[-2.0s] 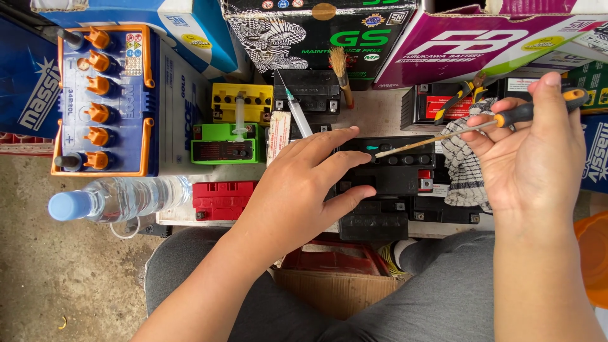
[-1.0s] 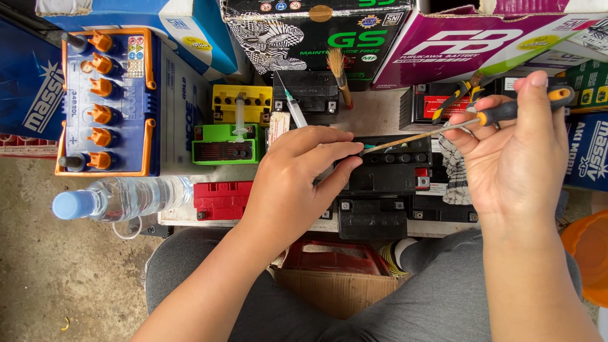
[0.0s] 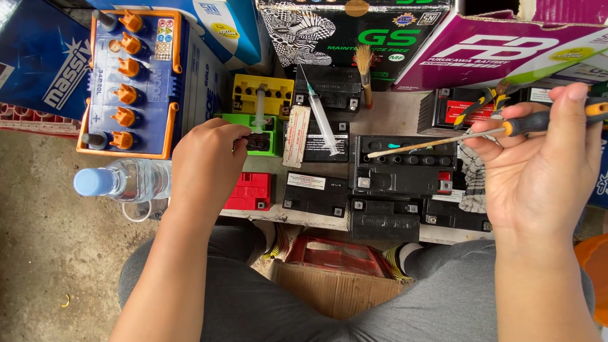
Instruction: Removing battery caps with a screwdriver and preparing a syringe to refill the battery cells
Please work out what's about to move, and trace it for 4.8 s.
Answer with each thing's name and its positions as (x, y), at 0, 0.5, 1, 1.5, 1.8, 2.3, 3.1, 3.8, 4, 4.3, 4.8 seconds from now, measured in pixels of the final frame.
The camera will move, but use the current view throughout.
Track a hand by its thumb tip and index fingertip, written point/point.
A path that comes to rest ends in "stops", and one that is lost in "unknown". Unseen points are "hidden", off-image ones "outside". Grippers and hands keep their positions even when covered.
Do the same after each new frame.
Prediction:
screwdriver with black and orange handle: (490, 132) (491, 133) (517, 138) (564, 155) (558, 161) (548, 134) (513, 134) (535, 143) (535, 140) (528, 140) (513, 136)
left hand: (238, 143)/(247, 133) (238, 146)/(251, 132) (284, 138)/(286, 125) (407, 192)/(417, 138) (407, 192)/(414, 145) (406, 190)/(414, 158) (416, 188)/(412, 155) (417, 177)/(414, 153) (412, 174)/(414, 152) (409, 166)/(410, 155) (364, 150)/(373, 128)
right hand: (578, 88)/(551, 96) (583, 90)/(553, 96) outside/(596, 90) outside/(602, 137) outside/(593, 149) outside (594, 91)/(563, 102) outside/(604, 107) outside/(600, 106) outside/(590, 105) outside/(580, 105)

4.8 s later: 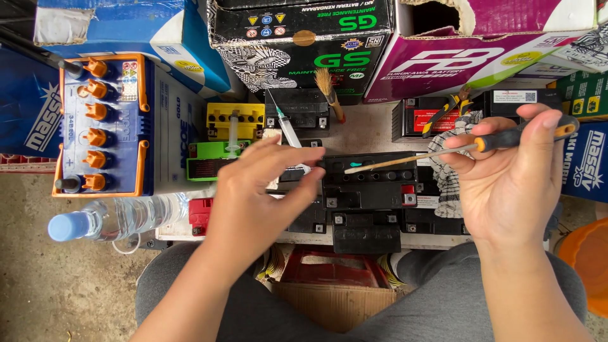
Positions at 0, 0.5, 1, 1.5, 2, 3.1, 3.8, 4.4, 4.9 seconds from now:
screwdriver with black and orange handle: (465, 147) (470, 145) (469, 146) (468, 147) (468, 146) (487, 145) (531, 168) (524, 154) (504, 146)
left hand: (319, 175)/(323, 155) (233, 166)/(239, 153) (226, 167)/(241, 152) (228, 167)/(244, 157) (231, 167)/(243, 162) (261, 148)/(257, 128) (386, 209)/(384, 170) (387, 211)/(389, 175) (387, 210)/(386, 177)
right hand: (554, 120)/(521, 113) (559, 116)/(528, 113) (553, 117)/(525, 113) (551, 118)/(525, 112) (549, 117)/(525, 114) (569, 115)/(549, 111) outside/(564, 156) (591, 129)/(555, 134) (584, 103)/(558, 110)

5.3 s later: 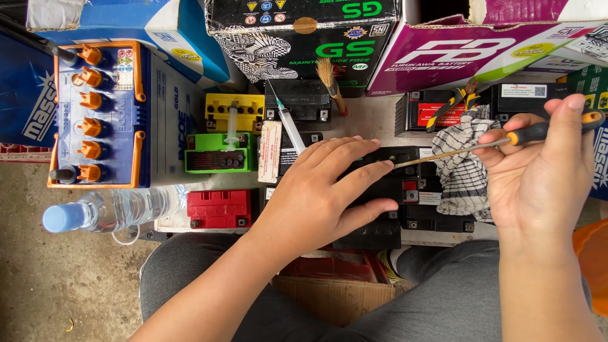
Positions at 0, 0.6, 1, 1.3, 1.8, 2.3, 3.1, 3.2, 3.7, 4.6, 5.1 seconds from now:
screwdriver with black and orange handle: (499, 142) (482, 145) (466, 145) (475, 141) (479, 136) (481, 135) (489, 135) (492, 135) (559, 158) (560, 156) (561, 152)
small black battery cap: (392, 168) (368, 172) hidden hidden hidden hidden hidden hidden hidden hidden hidden
left hand: (396, 203)/(388, 165) (363, 173)/(360, 177) (318, 164)/(328, 151) (249, 143)/(253, 132) (202, 156)/(211, 144) (204, 163)/(214, 140) (196, 169)/(212, 139) (200, 165)/(213, 131) (375, 214)/(364, 155) (390, 204)/(407, 175) (394, 205)/(407, 171)
right hand: (577, 100)/(548, 107) (572, 111)/(537, 110) (565, 114)/(530, 109) (571, 113)/(539, 106) (551, 111)/(541, 104) (543, 115)/(507, 118) (552, 116)/(517, 116) (556, 114)/(520, 116) outside/(569, 152) outside/(588, 141) outside/(597, 139)

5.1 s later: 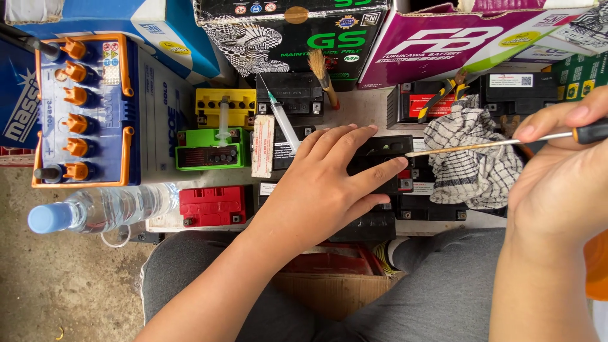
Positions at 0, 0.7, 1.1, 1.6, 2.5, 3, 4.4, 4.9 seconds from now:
screwdriver with black and orange handle: (549, 137) (544, 163) (536, 120) (553, 131) (542, 143) (545, 147) (455, 128) (471, 109)
left hand: (390, 194)/(402, 159) (390, 195)/(406, 161) (389, 197)/(402, 162) (389, 197)/(402, 164) (387, 196)/(399, 161) (386, 196)/(397, 161) (239, 154)/(244, 140) (187, 167)/(200, 152)
right hand: outside/(582, 122) outside/(573, 163) outside/(575, 93) outside/(591, 109) outside outside/(591, 142) (536, 106)/(518, 100) (524, 113)/(514, 95)

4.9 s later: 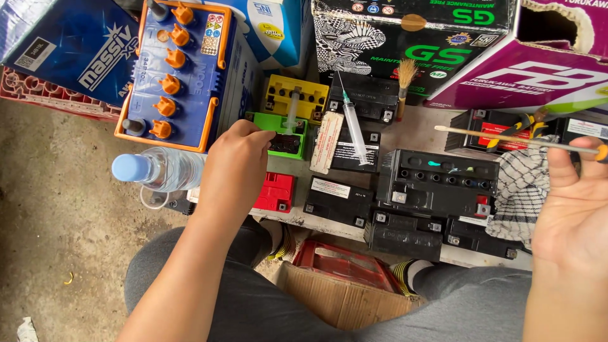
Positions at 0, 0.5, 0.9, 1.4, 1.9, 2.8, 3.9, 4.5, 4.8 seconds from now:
screwdriver with black and orange handle: (565, 147) (542, 134) (523, 124) (482, 129) (469, 151) (472, 146) stops
clear syringe without needle: (292, 112) (292, 112) (292, 112) (292, 112) (294, 107) (312, 87) (543, 182) (433, 181) (328, 106)
left hand: (258, 145)/(272, 134) (250, 149)/(274, 121) (256, 145)/(275, 118) (258, 147)/(276, 114) (289, 139)/(301, 116) (311, 124)/(321, 101) (439, 161)/(450, 123) (413, 182)/(440, 143) (314, 126)/(326, 80)

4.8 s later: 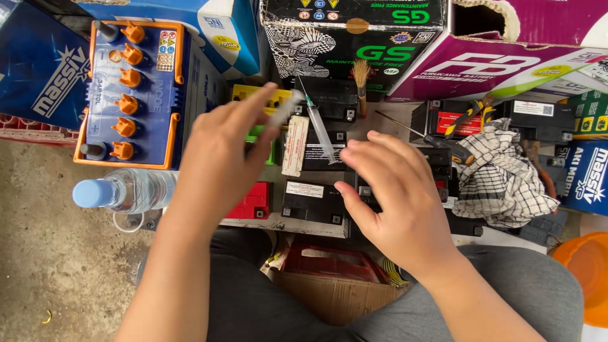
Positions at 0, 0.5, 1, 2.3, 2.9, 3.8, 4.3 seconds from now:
clear syringe without needle: (283, 112) (241, 111) (248, 104) stops
clear syringe with green-hub needle: (320, 130) (320, 130) (320, 130) (332, 167) (413, 119) (408, 92) (403, 98)
left hand: (271, 133)/(275, 88) (240, 123)/(244, 88) (244, 117)/(249, 88) (306, 149)/(340, 112) (402, 158)/(427, 124) (399, 122)/(421, 117) (393, 126)/(416, 118)
right hand: (339, 182)/(348, 156) (335, 184)/(318, 155) (326, 179)/(320, 153) (353, 179)/(345, 173) (436, 117)/(412, 71) (437, 57)/(401, 55) (430, 62)/(396, 58)

